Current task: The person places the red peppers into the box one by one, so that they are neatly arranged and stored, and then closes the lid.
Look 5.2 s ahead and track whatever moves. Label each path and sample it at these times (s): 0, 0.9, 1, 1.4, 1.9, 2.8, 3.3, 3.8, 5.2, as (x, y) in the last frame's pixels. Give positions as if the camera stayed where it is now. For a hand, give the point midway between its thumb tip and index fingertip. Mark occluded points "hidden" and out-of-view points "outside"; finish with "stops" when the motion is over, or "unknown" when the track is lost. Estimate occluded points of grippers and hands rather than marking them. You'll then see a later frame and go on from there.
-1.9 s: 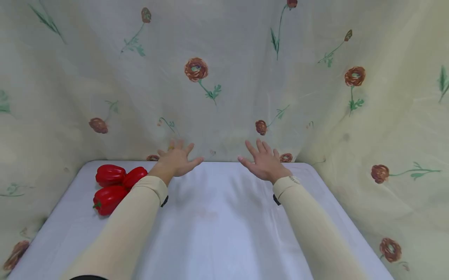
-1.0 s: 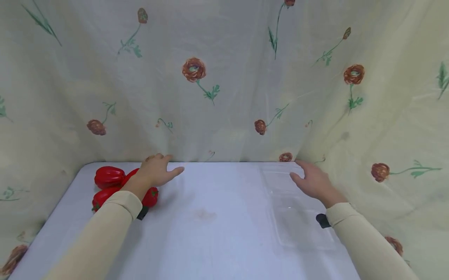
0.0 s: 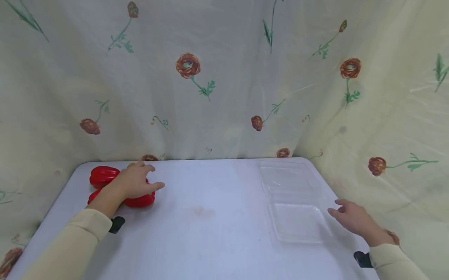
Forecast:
red bell pepper: (141, 199) (143, 194) (143, 194) (143, 196) (148, 198) (178, 193) (199, 192) (224, 199) (241, 214)
clear plastic clamshell box: (294, 199) (294, 199) (293, 199) (290, 199) (273, 202) (241, 208) (229, 209) (226, 208) (225, 211)
left hand: (168, 176) (158, 190) (158, 191) (157, 191) (163, 192) (189, 188) (209, 188) (232, 194) (251, 209)
right hand: (331, 201) (332, 208) (332, 207) (328, 208) (312, 208) (284, 211) (273, 213) (269, 214) (267, 213)

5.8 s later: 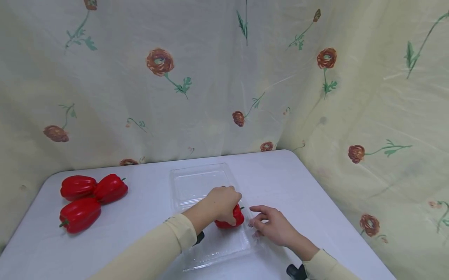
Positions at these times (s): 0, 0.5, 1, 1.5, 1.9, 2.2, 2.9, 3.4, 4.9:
left hand: (240, 209) (242, 209) (243, 209) (234, 206) (225, 200) (214, 197) (189, 192) (169, 193) (106, 203)

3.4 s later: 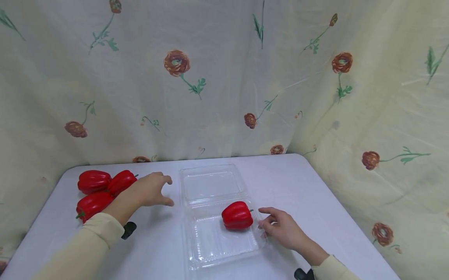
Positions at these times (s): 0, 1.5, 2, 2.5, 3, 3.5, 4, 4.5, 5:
red bell pepper: (93, 206) (96, 207) (100, 204) (109, 192) (125, 185) (142, 181) (162, 184) (178, 188) (192, 200)
left hand: (180, 191) (120, 199) (122, 196) (130, 187) (145, 180) (159, 177) (178, 180) (192, 185) (206, 196)

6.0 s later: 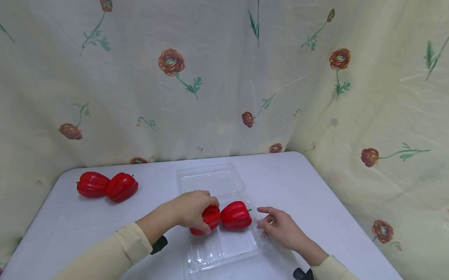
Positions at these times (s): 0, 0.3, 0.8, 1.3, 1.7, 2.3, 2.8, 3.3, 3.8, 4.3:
left hand: (219, 215) (220, 218) (220, 220) (220, 216) (215, 207) (199, 195) (180, 188) (164, 181) (150, 178) (142, 181)

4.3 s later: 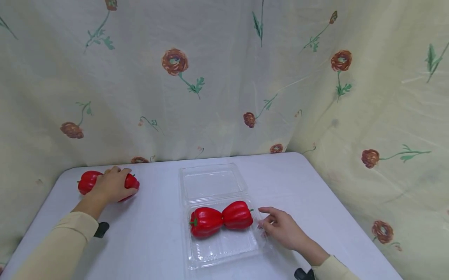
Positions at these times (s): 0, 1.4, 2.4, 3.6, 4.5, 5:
red bell pepper: (126, 187) (154, 179) (211, 184) (246, 217) (249, 233) (249, 237)
left hand: (144, 181) (169, 173) (222, 179) (256, 210) (259, 228) (261, 233)

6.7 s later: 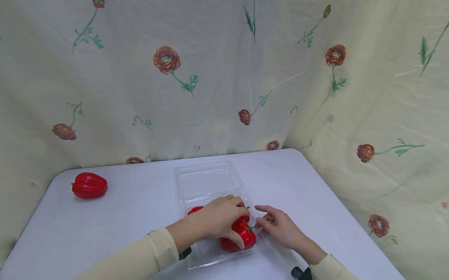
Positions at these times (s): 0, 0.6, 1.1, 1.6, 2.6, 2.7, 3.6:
red bell pepper: (90, 185) (90, 185) (90, 185) (90, 185) (91, 185) (92, 184) (109, 187)
left hand: (251, 226) (231, 207) (188, 189) (149, 180) (111, 185) (111, 185) (126, 184)

